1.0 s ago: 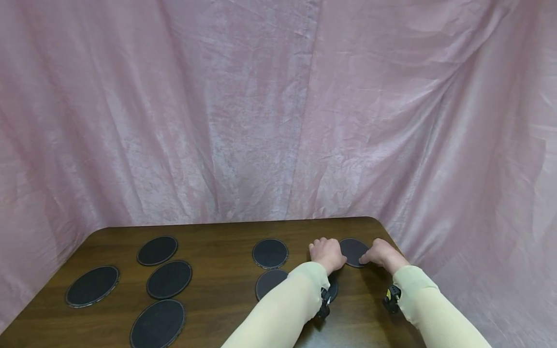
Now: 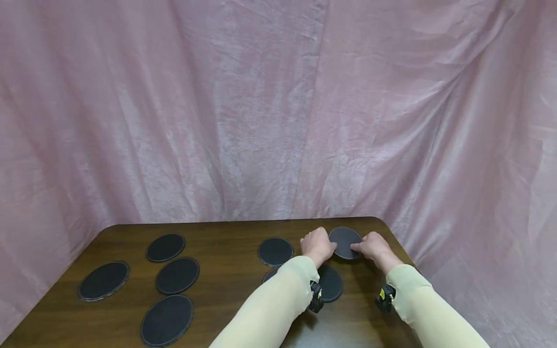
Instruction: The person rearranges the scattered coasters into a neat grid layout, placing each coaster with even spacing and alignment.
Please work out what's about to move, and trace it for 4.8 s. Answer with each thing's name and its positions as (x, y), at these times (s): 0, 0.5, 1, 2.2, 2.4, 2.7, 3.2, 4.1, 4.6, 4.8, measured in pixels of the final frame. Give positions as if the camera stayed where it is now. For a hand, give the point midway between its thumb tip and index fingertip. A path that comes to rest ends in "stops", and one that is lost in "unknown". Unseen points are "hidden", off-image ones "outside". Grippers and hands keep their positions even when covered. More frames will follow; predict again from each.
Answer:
dark brown round coaster: (346, 243) (324, 235) (315, 239) (311, 249) stops
left hand: (329, 243) (307, 233) (296, 240) (285, 247) (284, 249) (284, 250) (284, 246) (261, 234) (225, 235) (211, 238)
right hand: (354, 247) (333, 241) (324, 244) (317, 251) (316, 251) (315, 252) (317, 249) (298, 234) (272, 234) (260, 236)

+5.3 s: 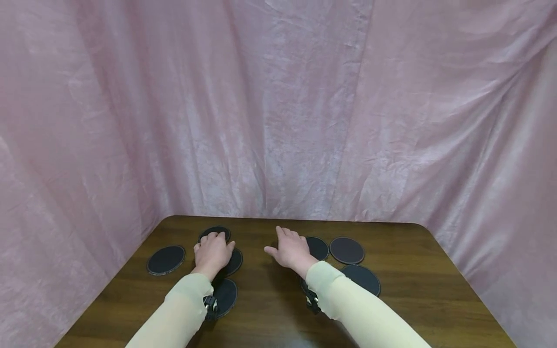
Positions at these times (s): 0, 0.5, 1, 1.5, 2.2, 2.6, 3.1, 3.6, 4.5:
black round coaster: (225, 261) (225, 261) (225, 261) (225, 261) (226, 262) (230, 259) (249, 248) (270, 244) (278, 248)
left hand: (227, 238) (212, 253) (211, 265) (213, 264) (216, 264) (219, 261) (235, 248) (254, 242) (263, 245)
right hand: (270, 236) (248, 251) (240, 263) (238, 265) (238, 265) (243, 258) (262, 242) (280, 239) (288, 243)

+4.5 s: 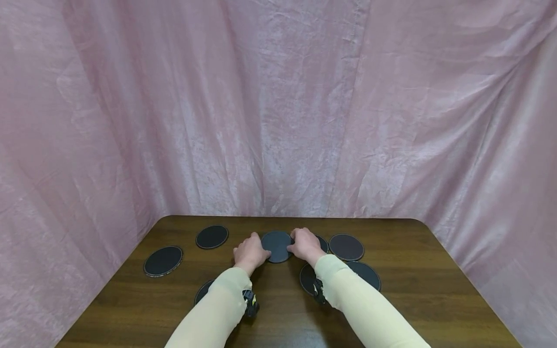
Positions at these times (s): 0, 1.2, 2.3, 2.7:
left hand: (261, 244) (262, 247) (233, 249) (219, 259)
right hand: (287, 242) (286, 243) (262, 249) (249, 261)

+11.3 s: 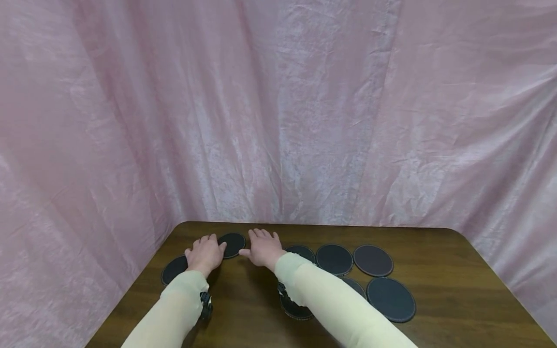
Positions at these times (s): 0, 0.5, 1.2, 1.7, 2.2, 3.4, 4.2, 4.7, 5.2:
black round coaster: (231, 246) (231, 246) (231, 246) (232, 249) (234, 250) (255, 255) (258, 258) stops
left hand: (217, 240) (218, 245) (219, 250) (221, 253) (223, 254) (240, 251) (243, 254) (244, 257) (245, 258)
right hand: (244, 240) (240, 239) (237, 246) (239, 243) (246, 241) (267, 246) (271, 252) stops

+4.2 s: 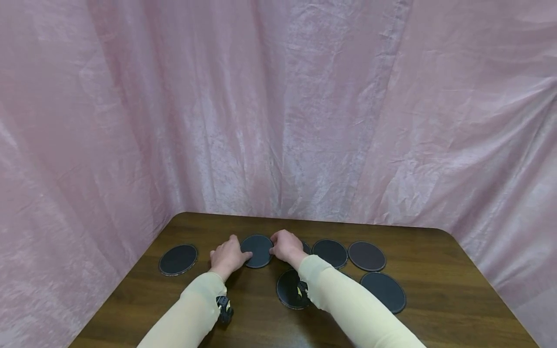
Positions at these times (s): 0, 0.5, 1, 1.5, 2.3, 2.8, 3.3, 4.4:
left hand: (241, 246) (243, 249) (243, 250) (237, 241) (205, 238) (185, 242) (176, 248) (177, 260)
right hand: (269, 245) (269, 246) (269, 247) (266, 244) (242, 239) (226, 244) (216, 251) (208, 269)

